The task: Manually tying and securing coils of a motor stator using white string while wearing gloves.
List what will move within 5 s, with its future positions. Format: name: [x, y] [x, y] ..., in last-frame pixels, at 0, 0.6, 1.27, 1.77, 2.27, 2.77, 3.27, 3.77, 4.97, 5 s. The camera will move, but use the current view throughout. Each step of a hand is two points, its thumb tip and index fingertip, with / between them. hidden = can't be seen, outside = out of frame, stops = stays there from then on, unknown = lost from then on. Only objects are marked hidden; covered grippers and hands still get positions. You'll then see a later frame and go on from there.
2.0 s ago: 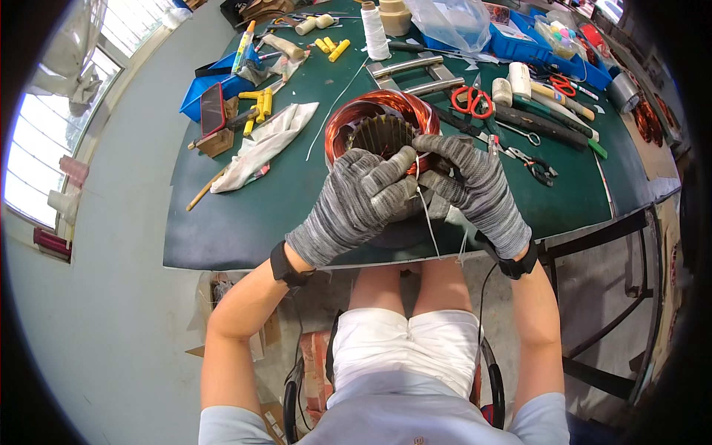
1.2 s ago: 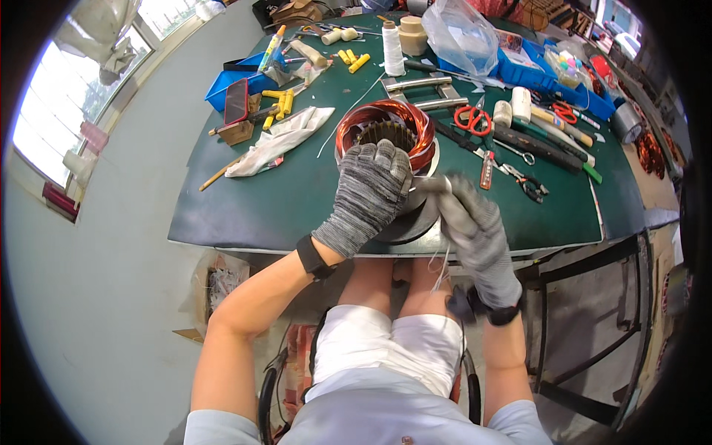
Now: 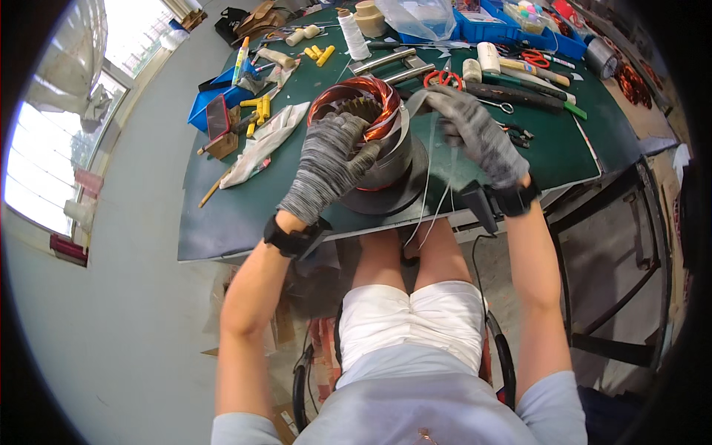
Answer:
motor stator with copper coils: [359, 125] [357, 123] [376, 132] [348, 128] [354, 125] [354, 119] [350, 118] [356, 121] [365, 129] [372, 127]
white lacing string: [429, 184] [410, 233] [395, 180] [445, 203] [457, 198] [401, 169] [399, 168] [401, 151] [448, 156] [457, 162]
left hand: [375, 148]/[364, 127] [375, 150]/[369, 125] [387, 130]/[364, 81] [372, 153]/[373, 129] [374, 155]/[378, 132] [377, 155]/[386, 131] [379, 154]/[385, 138] [376, 152]/[377, 138] [375, 158]/[368, 135] [376, 156]/[369, 132]
right hand: [449, 114]/[436, 99] [401, 152]/[391, 121] [392, 132]/[384, 95] [529, 324]/[536, 319] [515, 293]/[516, 291] [398, 107]/[399, 99] [398, 126]/[400, 106] [401, 166]/[407, 158] [472, 126]/[458, 101] [474, 132]/[464, 107]

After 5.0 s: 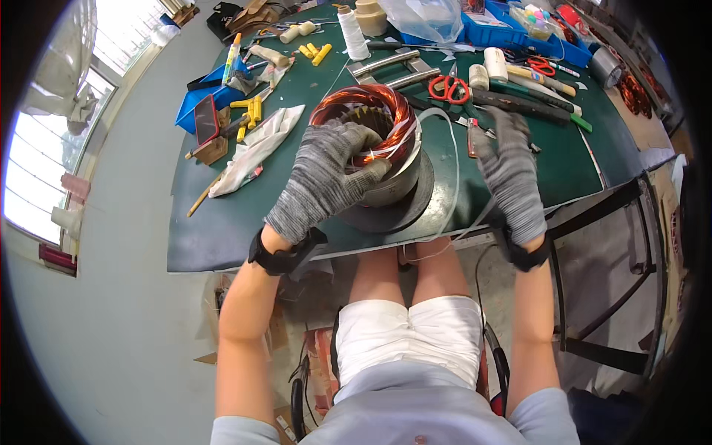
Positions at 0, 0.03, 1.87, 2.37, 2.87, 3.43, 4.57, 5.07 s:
motor stator with copper coils: [368, 136] [377, 134] [361, 133] [360, 127] [366, 126] [354, 133] stops
white lacing string: [456, 167] [466, 173] [444, 210] [419, 138] [457, 205] [440, 202] [402, 180] [402, 233]
left hand: [379, 169]/[372, 143] [380, 167]/[373, 140] [377, 167]/[379, 154] [395, 164]/[395, 147] [393, 171]/[397, 154] [374, 171]/[377, 158] [380, 168]/[385, 154] [386, 179]/[381, 159]
right hand: [483, 135]/[469, 108] [484, 142]/[475, 115] [508, 314]/[508, 309] [433, 165]/[430, 126] [495, 238]/[495, 222] [498, 224]/[504, 207] [407, 203]/[398, 197] [432, 155]/[414, 152]

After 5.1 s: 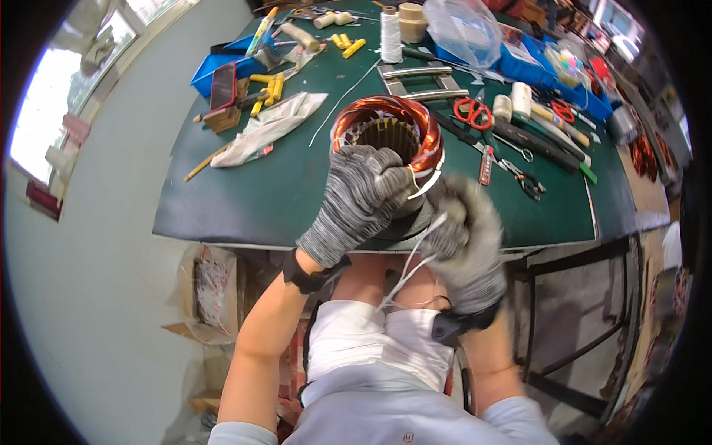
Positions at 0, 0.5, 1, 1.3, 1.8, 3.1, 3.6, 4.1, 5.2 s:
white lacing string: [416, 250] [429, 236] [410, 173] [404, 183] [405, 197] [489, 218] [499, 212] [507, 211] [413, 254]
left hand: [405, 194]/[407, 175] [397, 182]/[396, 151] [398, 175]/[402, 148] [384, 177]/[389, 143] [399, 162]/[391, 94] [429, 164]/[443, 159] [415, 184]/[431, 176] unknown
right hand: [459, 183]/[444, 178] [463, 162]/[456, 137] [420, 198]/[421, 166] [410, 193]/[429, 162] [388, 151]/[384, 109] [513, 310]/[507, 298] [499, 319]/[495, 306] [500, 321]/[493, 310] [456, 377]/[458, 377]

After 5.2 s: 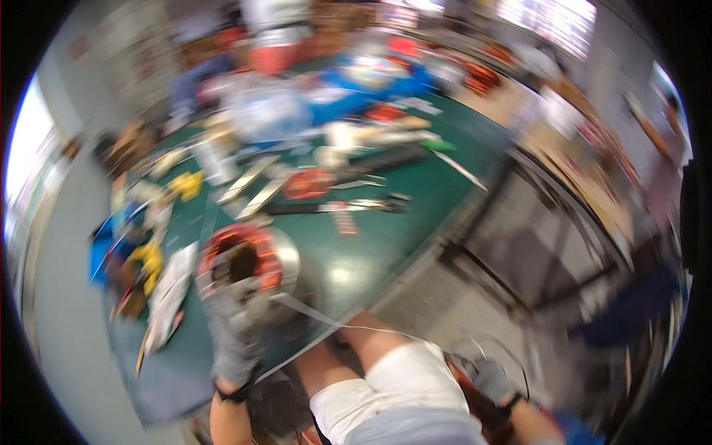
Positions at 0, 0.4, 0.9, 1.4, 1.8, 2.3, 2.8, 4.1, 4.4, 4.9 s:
motor stator with copper coils: [247, 270] [241, 297] [240, 284] [227, 299] [238, 288] [234, 287] [241, 284] stops
white lacing string: [345, 325] [372, 327] [339, 310] [330, 308] [332, 358] [285, 295] [286, 369] [331, 255] [282, 294] [331, 358]
left hand: [259, 317]/[254, 306] [281, 327]/[277, 315] [246, 297]/[250, 286] [251, 311]/[253, 300] [266, 316]/[267, 303] [271, 321]/[272, 303] [275, 318]/[274, 302] [270, 302]/[255, 280] [268, 302]/[248, 273] [269, 296]/[257, 267]
right hand: [466, 372]/[469, 369] [465, 351]/[464, 348] [475, 378]/[479, 370] [485, 397]/[485, 393] [487, 337]/[479, 331] [293, 313]/[291, 287] [321, 289]/[301, 289] [328, 226]/[318, 209] [310, 301]/[287, 289] [285, 288]/[265, 256]

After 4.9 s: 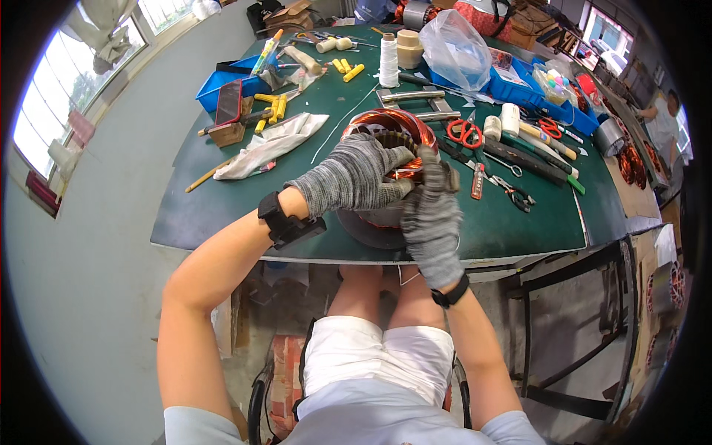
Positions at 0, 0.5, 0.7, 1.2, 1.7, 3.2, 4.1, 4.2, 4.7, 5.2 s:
motor stator with copper coils: [389, 159] [391, 159] [387, 160] [384, 154] [387, 150] [387, 150] [386, 159] [376, 153] [387, 162] [385, 162]
white lacing string: [405, 276] [445, 224] [432, 203] [447, 252] [422, 226] [424, 227] [423, 267] [408, 257] [443, 229] [406, 222]
left hand: [405, 184]/[410, 156] [407, 185]/[389, 94] [406, 178]/[401, 119] [403, 187]/[411, 168] [411, 197]/[422, 172] [407, 197]/[416, 175] [396, 191]/[407, 175] [392, 187]/[400, 171] [396, 191]/[392, 166] [398, 187]/[388, 168]
right hand: [418, 190]/[429, 151] [432, 183]/[435, 141] [462, 247]/[467, 216] [540, 341]/[550, 330] [434, 186]/[432, 168] [440, 187]/[446, 174] [465, 208]/[443, 191] [446, 185]/[424, 183] [469, 139]/[446, 143] [436, 213]/[436, 186]

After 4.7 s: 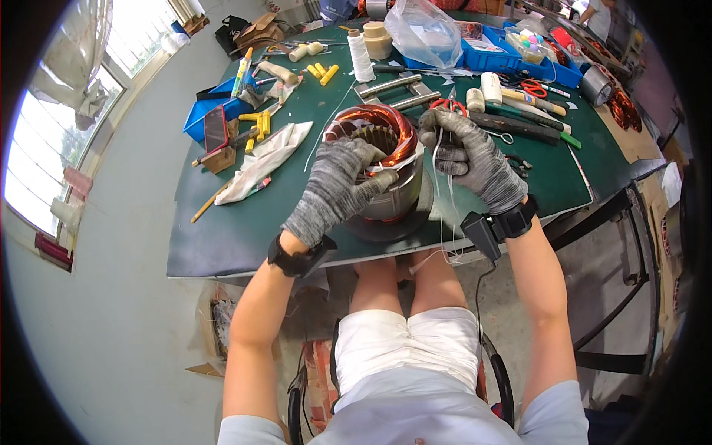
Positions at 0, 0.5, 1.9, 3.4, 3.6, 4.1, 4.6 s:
motor stator with copper coils: [375, 156] [373, 157] [373, 168] [367, 154] [355, 150] [378, 153] [380, 156]
white lacing string: [442, 211] [404, 211] [410, 208] [314, 254] [346, 254] [376, 231] [417, 184]
left hand: [389, 183]/[381, 159] [390, 179]/[377, 162] [397, 176]/[356, 94] [396, 186]/[397, 172] [380, 189]/[375, 171] [391, 180]/[386, 159] [398, 179]/[382, 153]
right hand: [450, 118]/[428, 126] [433, 197]/[427, 170] [396, 150]/[385, 109] [429, 179]/[430, 157] [397, 164]/[379, 161] [457, 168]/[437, 142] [451, 195]/[451, 186]

